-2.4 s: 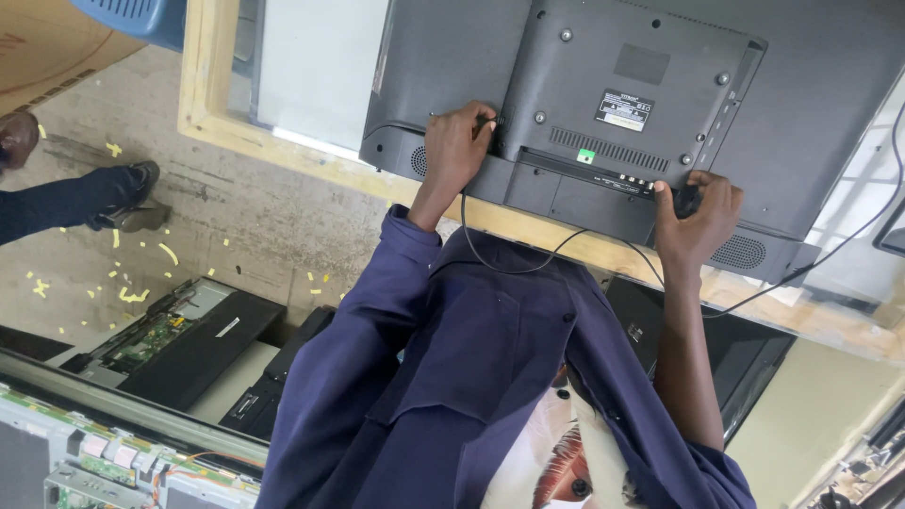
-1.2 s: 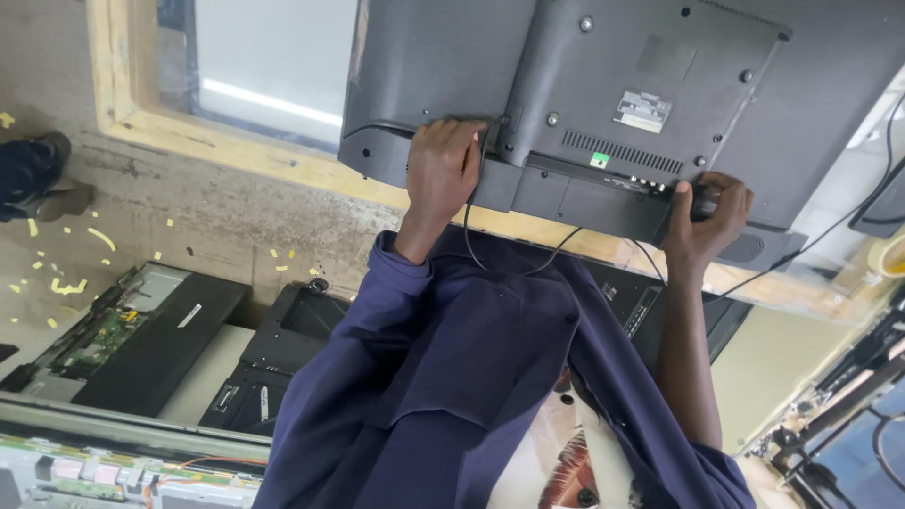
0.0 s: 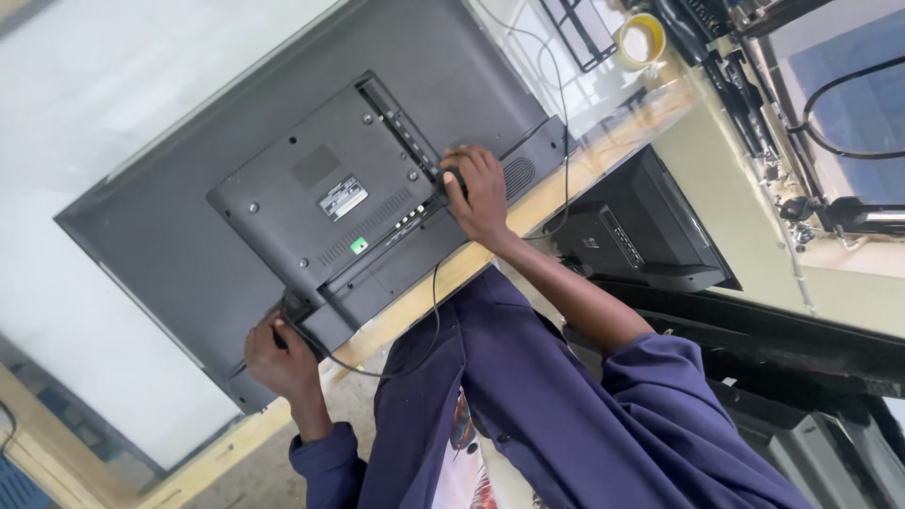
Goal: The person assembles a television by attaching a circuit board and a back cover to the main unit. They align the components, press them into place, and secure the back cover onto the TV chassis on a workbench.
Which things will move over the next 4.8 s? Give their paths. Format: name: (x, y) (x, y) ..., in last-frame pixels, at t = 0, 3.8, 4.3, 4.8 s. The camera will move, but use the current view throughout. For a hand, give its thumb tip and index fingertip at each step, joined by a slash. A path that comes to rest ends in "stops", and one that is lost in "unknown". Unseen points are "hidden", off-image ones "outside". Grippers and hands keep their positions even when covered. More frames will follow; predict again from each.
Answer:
right hand: (447, 171)/(441, 168) (678, 55)/(723, 27) (645, 74)/(690, 43) (647, 74)/(703, 43)

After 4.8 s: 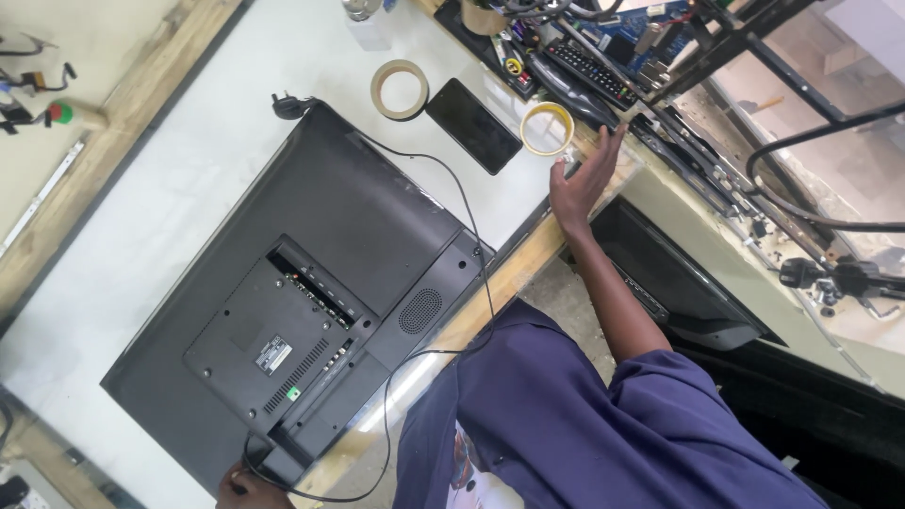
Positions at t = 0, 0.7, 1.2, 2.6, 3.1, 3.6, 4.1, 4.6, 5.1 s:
left hand: (237, 480)/(246, 463) (222, 474)/(229, 461) (229, 473)/(234, 466) (221, 482)/(229, 467) (216, 485)/(206, 483) (345, 393)/(321, 377) (353, 384)/(323, 371) (380, 380)/(329, 364) (381, 378)/(331, 361)
right hand: (562, 160)/(607, 124) (550, 180)/(591, 143) (336, 287)/(324, 285) (296, 277)/(291, 278) (296, 275)/(288, 277) (291, 279)/(285, 281) (292, 277)/(286, 280) (290, 280)/(283, 282) (308, 308)/(296, 298)

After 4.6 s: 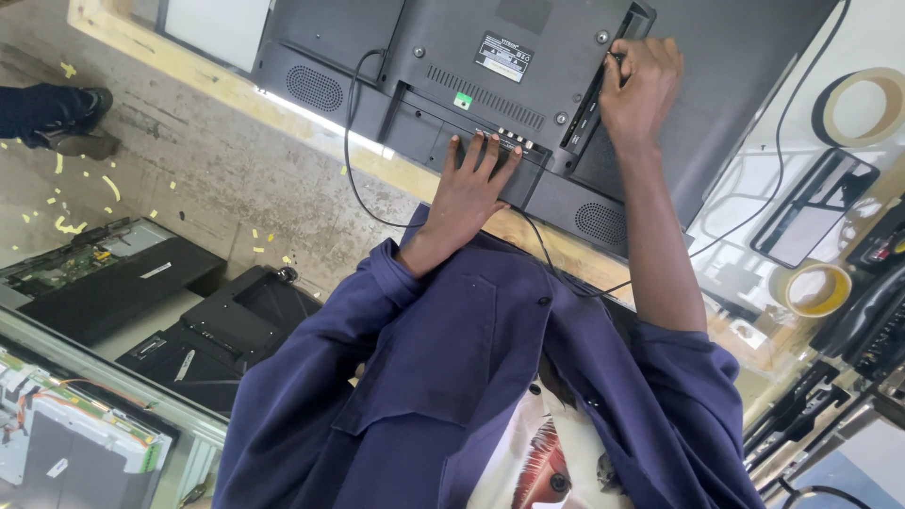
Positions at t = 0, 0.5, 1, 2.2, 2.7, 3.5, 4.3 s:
left hand: (504, 207)/(518, 148) (504, 206)/(519, 148) (502, 206)/(519, 153) (503, 207)/(522, 155) (484, 200)/(499, 149) (420, 182)/(426, 155) (259, 109)/(264, 109)
right hand: (614, 59)/(613, 54) (592, 105)/(605, 86) (533, 219)/(568, 147) (533, 221)/(576, 152) (527, 221)/(570, 149) (512, 221)/(556, 150) (506, 189)/(531, 148)

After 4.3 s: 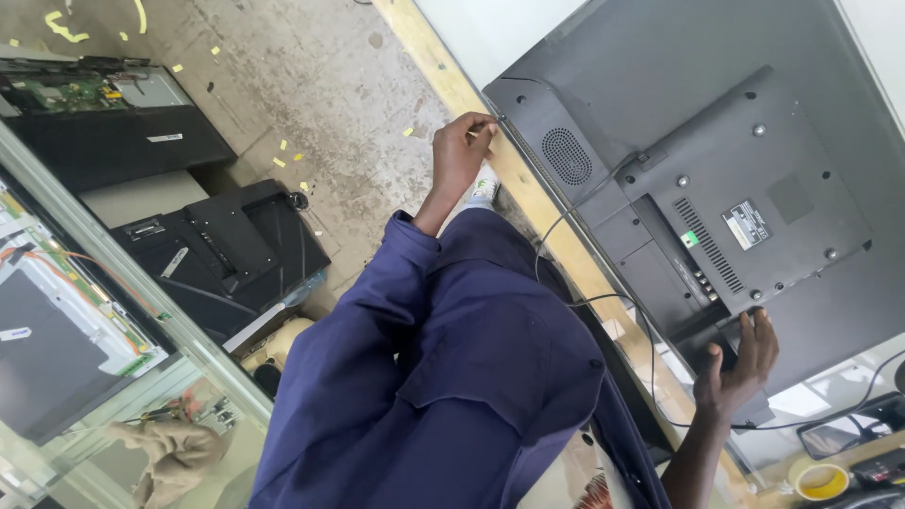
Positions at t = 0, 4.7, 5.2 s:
black power cord with plug: (642, 314) (642, 314) (606, 240)
left hand: (490, 126)/(494, 127) (500, 215)/(510, 221) (530, 224)/(542, 221)

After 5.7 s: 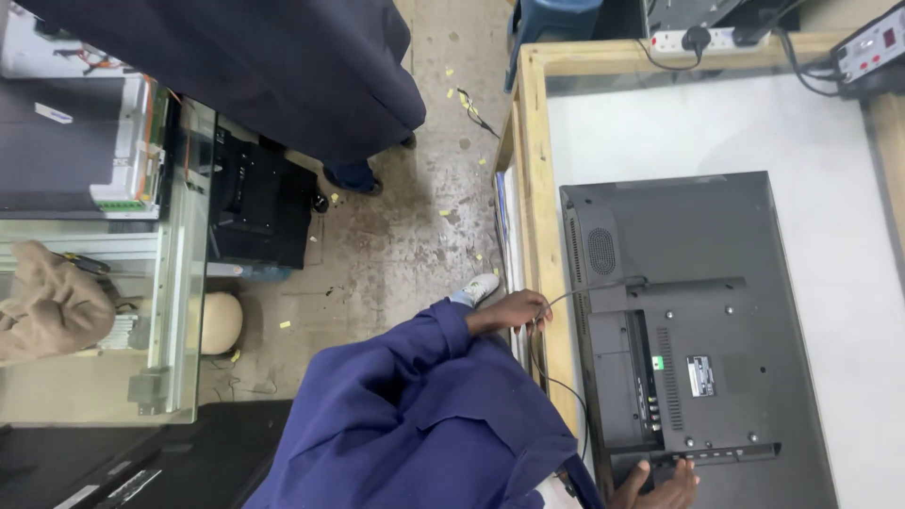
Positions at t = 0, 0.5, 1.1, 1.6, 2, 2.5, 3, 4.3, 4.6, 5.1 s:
black power cord with plug: (580, 400) (590, 412) (600, 417) (592, 441) (586, 443) (578, 439) (574, 437) (587, 443) stops
left hand: (545, 309)/(550, 320) (567, 289)/(565, 306) (582, 288)/(578, 303) (580, 276)/(569, 294) (583, 274)/(568, 290) (578, 275)/(569, 291) (571, 285)/(572, 285) (631, 412)/(649, 408) stops
right hand: (646, 460)/(679, 463) (650, 457)/(684, 455) (643, 451)/(686, 455) (637, 447)/(689, 456) (645, 447)/(695, 460) (653, 454)/(701, 466) (655, 458)/(702, 468) (654, 447)/(682, 448) stops

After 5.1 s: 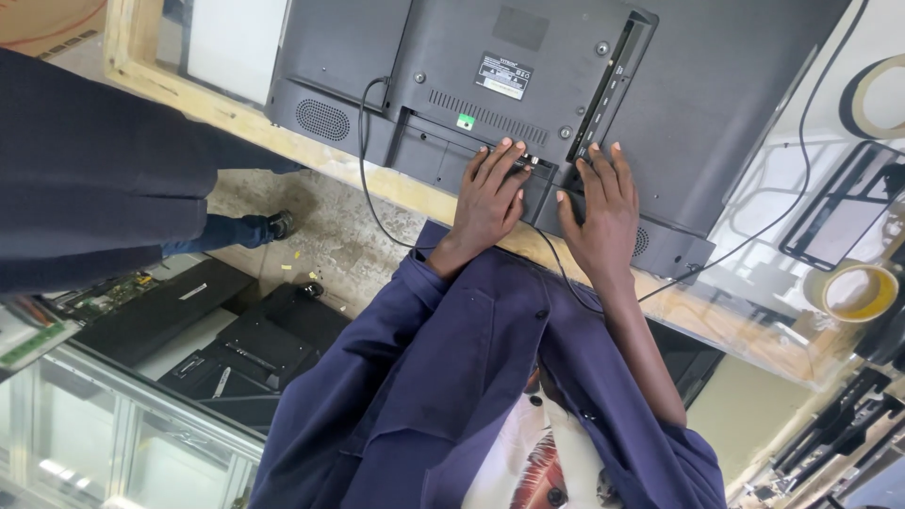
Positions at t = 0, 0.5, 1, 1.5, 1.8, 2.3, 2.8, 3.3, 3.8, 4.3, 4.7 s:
right hand: (562, 192)/(579, 162) (562, 191)/(578, 161) (530, 229)/(569, 158) (526, 228)/(569, 158) (524, 241)/(564, 168) (525, 236)/(566, 167) (520, 237)/(562, 168) (521, 238)/(561, 167) (523, 229)/(566, 158) stops

